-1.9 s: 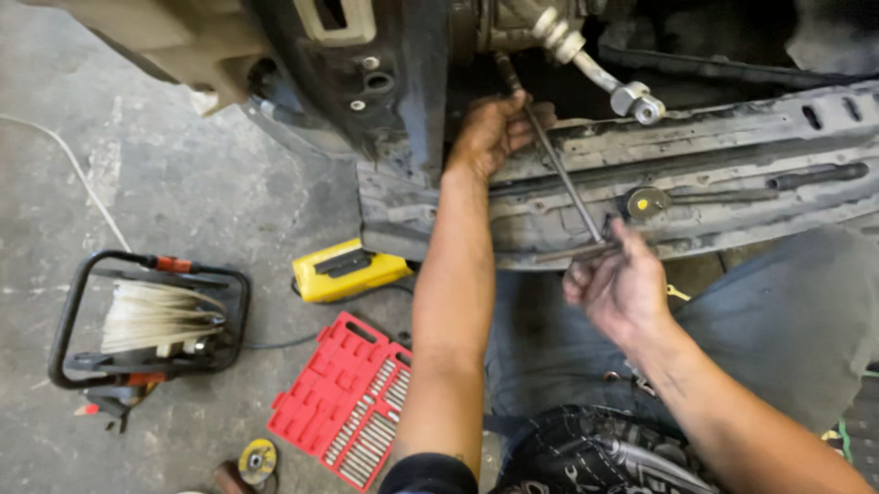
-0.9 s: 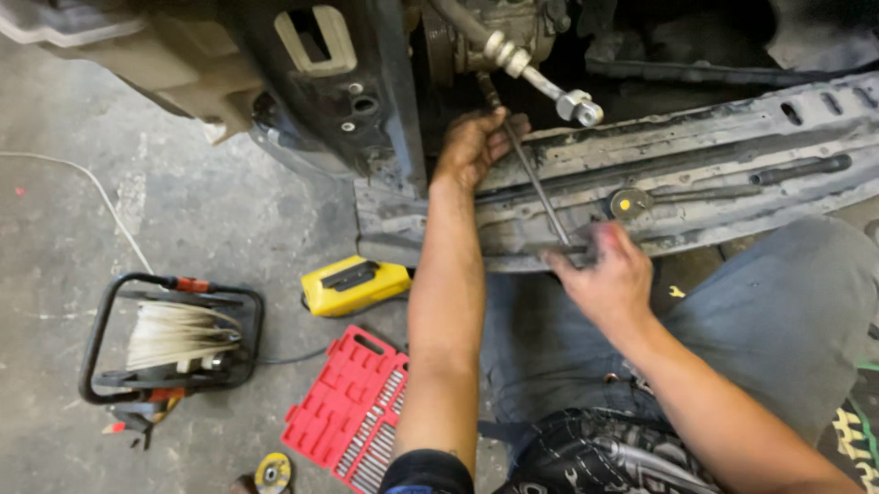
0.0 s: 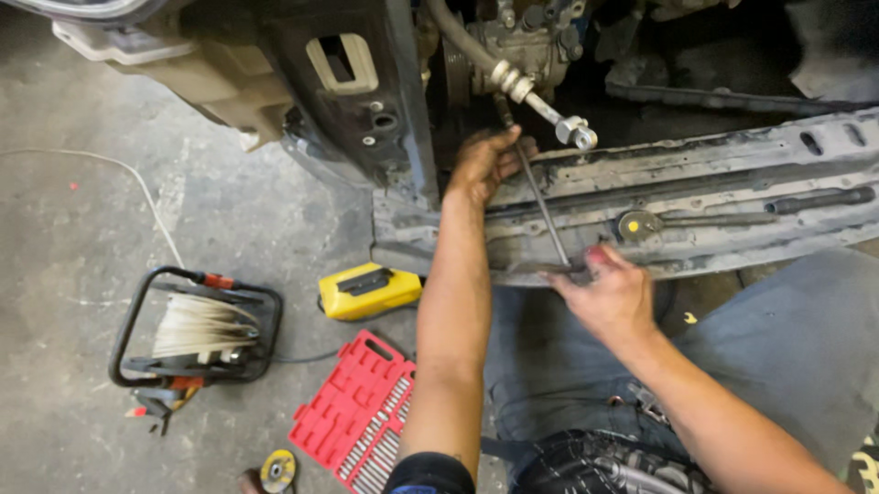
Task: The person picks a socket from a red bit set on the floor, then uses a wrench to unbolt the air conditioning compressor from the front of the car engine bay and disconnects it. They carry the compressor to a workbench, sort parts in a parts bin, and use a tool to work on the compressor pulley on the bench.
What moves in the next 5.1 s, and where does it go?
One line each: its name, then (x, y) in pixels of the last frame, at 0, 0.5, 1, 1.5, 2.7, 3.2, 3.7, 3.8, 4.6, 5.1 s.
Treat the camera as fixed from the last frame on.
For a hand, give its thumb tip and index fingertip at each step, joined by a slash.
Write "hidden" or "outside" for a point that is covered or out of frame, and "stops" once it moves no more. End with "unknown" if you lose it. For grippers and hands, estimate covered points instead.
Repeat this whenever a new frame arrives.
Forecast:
T-handle socket wrench: (540, 202) (525, 204) (529, 195) (539, 213) (583, 207) (579, 198) (546, 188) (545, 187) (538, 174) (530, 183)
left hand: (515, 128)/(515, 130) (514, 127)/(511, 128) (516, 128)/(504, 127) (519, 132)/(522, 136) (499, 123)/(490, 126) (503, 104)/(495, 111) (498, 96)/(501, 98) (500, 94)/(502, 98) (515, 90)/(516, 97) (513, 88)/(525, 96)
right hand: (548, 276)/(578, 269) (550, 247)/(533, 278) (549, 265)/(530, 231) (566, 292)/(552, 273) (611, 274)/(595, 249) (602, 257)/(586, 242) (565, 247)/(554, 225) (560, 246)/(551, 222) (564, 250)/(561, 230) (534, 220)/(516, 233)

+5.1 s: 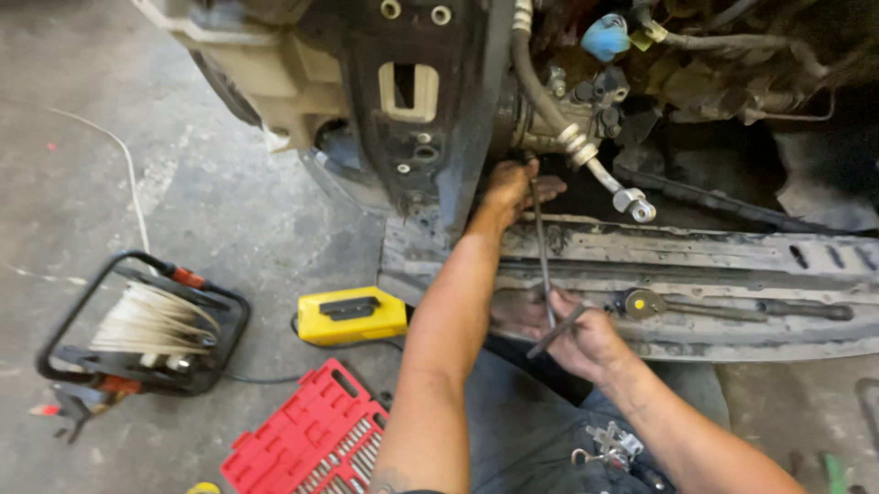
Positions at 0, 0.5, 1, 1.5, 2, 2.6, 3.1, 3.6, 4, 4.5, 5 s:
T-handle socket wrench: (541, 247) (523, 271) (510, 274) (576, 291) hidden hidden hidden hidden hidden hidden hidden
air conditioning compressor: (556, 117) (556, 117) (556, 117) (556, 117) (556, 117) (556, 117) (544, 131) (533, 133) (527, 135) (520, 135) (520, 136)
long mounting bolt: hidden hidden hidden hidden (508, 171) (507, 172) (506, 177) (500, 176) (499, 175) (494, 176) (496, 232)
left hand: (536, 155)/(545, 165) (523, 164)/(530, 167) (519, 163)/(526, 168) (520, 164)/(523, 170) (522, 168)/(501, 172) (519, 169)/(499, 172) (517, 175)/(500, 181) (512, 173)/(494, 182) (508, 174)/(490, 182) (503, 175)/(486, 182) (489, 263)/(479, 268)
right hand: (547, 285)/(524, 293) (531, 274)/(516, 279) (517, 263)/(511, 270) (597, 336)/(589, 344) (712, 431)/(737, 419) (613, 123)/(564, 140) (588, 124)/(531, 128) (579, 129)/(529, 136) (575, 132)/(527, 140) stops

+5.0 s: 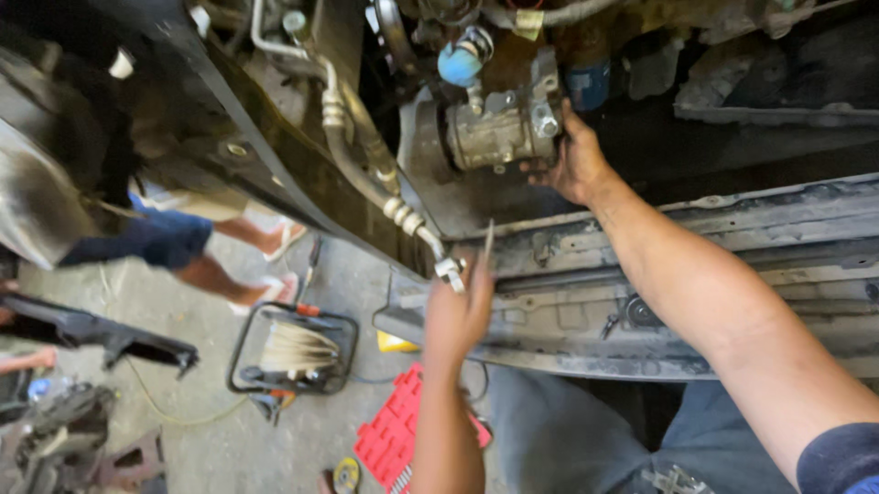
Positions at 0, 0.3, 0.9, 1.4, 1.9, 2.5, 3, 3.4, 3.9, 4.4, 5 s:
left hand: (481, 280)/(479, 284) (478, 439)/(490, 450) (501, 351)/(481, 356) (561, 154)/(541, 164) (553, 153)/(534, 165) (559, 158)/(532, 164) (547, 154)/(520, 161) (559, 158)/(527, 161) (559, 169)/(531, 171) (477, 427)/(473, 436) (509, 175)/(481, 177)
right hand: (570, 100)/(524, 122) (572, 98)/(524, 119) (572, 94)/(522, 116) (574, 89)/(520, 105) (576, 88)/(522, 103) (547, 103)/(514, 105) (546, 111)/(518, 108) (546, 110)/(520, 109) (544, 112)/(516, 112) (542, 119)/(521, 114) (545, 107)/(517, 112)

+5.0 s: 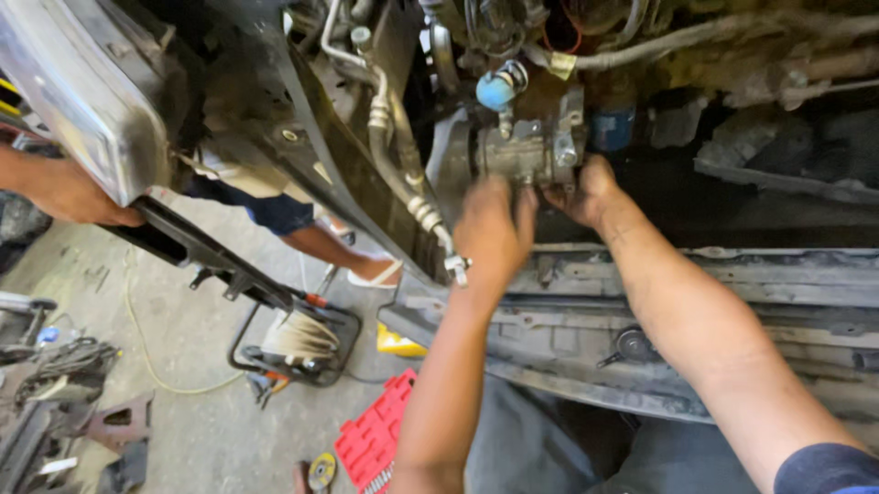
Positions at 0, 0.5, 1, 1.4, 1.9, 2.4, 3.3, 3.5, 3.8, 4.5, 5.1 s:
small dark socket: hidden hidden hidden hidden hidden hidden (760, 282) (776, 296) (778, 262) hidden hidden
left hand: (527, 200)/(501, 198) (513, 140)/(484, 120) (512, 142)/(488, 132) (464, 152)/(448, 153) (452, 158)/(459, 149) (450, 149)/(458, 140) (445, 159)/(451, 148) (447, 157)/(455, 147) (447, 150)/(480, 152) (463, 163)/(502, 140) (472, 167)/(510, 142)
right hand: (571, 146)/(544, 146) (579, 143)/(551, 137) (581, 149)/(553, 141) (579, 145)/(556, 138) (571, 138)/(544, 145) (585, 131)/(554, 121) (788, 309)/(758, 283) (802, 311)/(764, 280) (773, 278)/(755, 253) (506, 117)/(527, 113) (497, 106)/(511, 118)

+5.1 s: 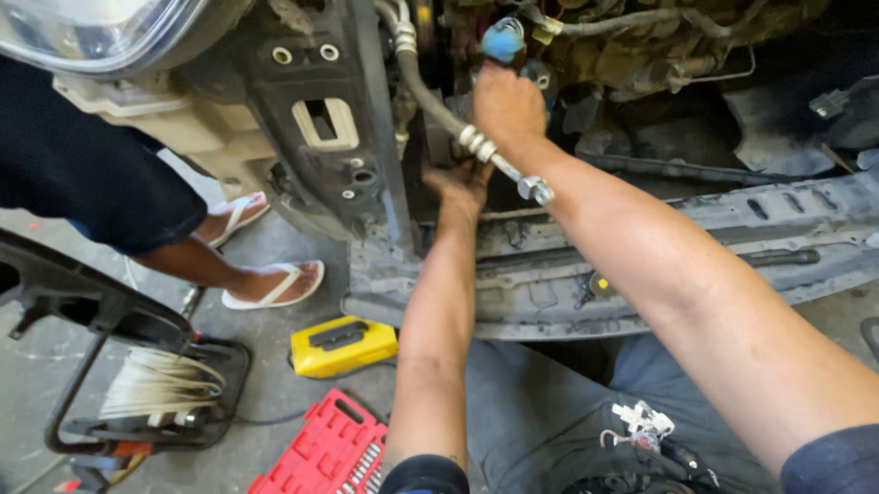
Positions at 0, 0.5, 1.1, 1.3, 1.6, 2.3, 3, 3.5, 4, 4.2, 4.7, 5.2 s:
air conditioning compressor: (464, 123) (463, 123) (471, 122) (467, 120) (466, 122) (466, 124) (502, 128) (664, 151) (713, 154) (530, 368) outside outside
small dark socket: hidden hidden hidden hidden hidden hidden hidden hidden (635, 261) (542, 346) hidden hidden
left hand: (419, 144)/(452, 121) (420, 145)/(448, 121) (417, 144)/(445, 124) (418, 146)/(446, 125) (418, 145)/(445, 125) (418, 143)/(446, 125) (436, 136)/(454, 131) (513, 171)/(543, 158) (463, 283)/(446, 237) (431, 477)/(386, 425) outside outside
right hand: (478, 71)/(483, 86) (477, 76)/(479, 82) (475, 78)/(475, 90) (472, 82)/(473, 91) (475, 77)/(477, 83) (471, 77)/(469, 82) (506, 85)/(510, 85) (610, 182)/(649, 157) (591, 265)/(603, 217) (521, 360)/(504, 320) (418, 493)/(418, 486) outside

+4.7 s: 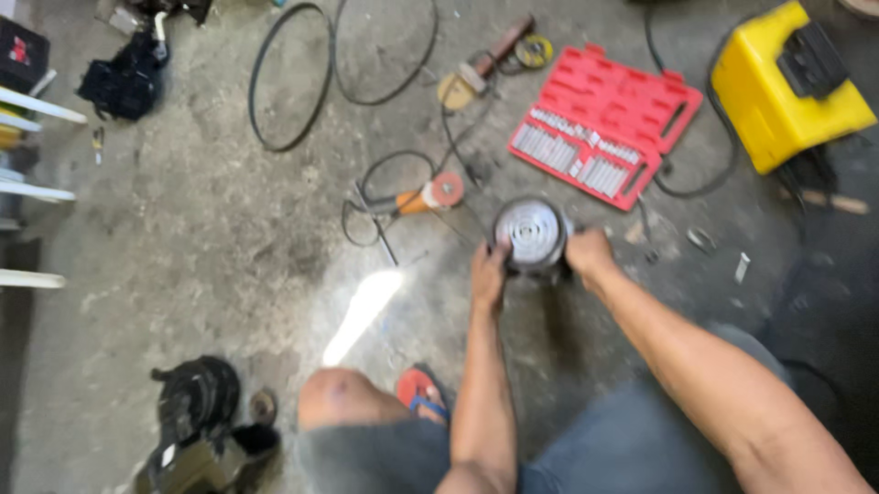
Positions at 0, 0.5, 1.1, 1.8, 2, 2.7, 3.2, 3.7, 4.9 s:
air conditioning compressor: (532, 236) (477, 267) (465, 270) (458, 276) (456, 268) (324, 223) (324, 223) hidden hidden
small dark socket: hidden hidden hidden hidden (566, 206) (459, 306) (196, 384) (63, 273) outside
left hand: (503, 237)/(493, 237) (511, 259)/(507, 254) (507, 255)/(496, 244) (512, 253)/(494, 247) (521, 233)/(500, 223) (466, 302)/(462, 304) (192, 380)/(210, 386) (55, 263)/(83, 268) outside
right hand: (564, 227)/(567, 227) (544, 267)/(550, 259) (509, 255)/(525, 244) (514, 249)/(539, 237) (536, 218)/(561, 208) (469, 321)/(470, 300) (173, 373)/(191, 340) (50, 223)/(80, 215) outside

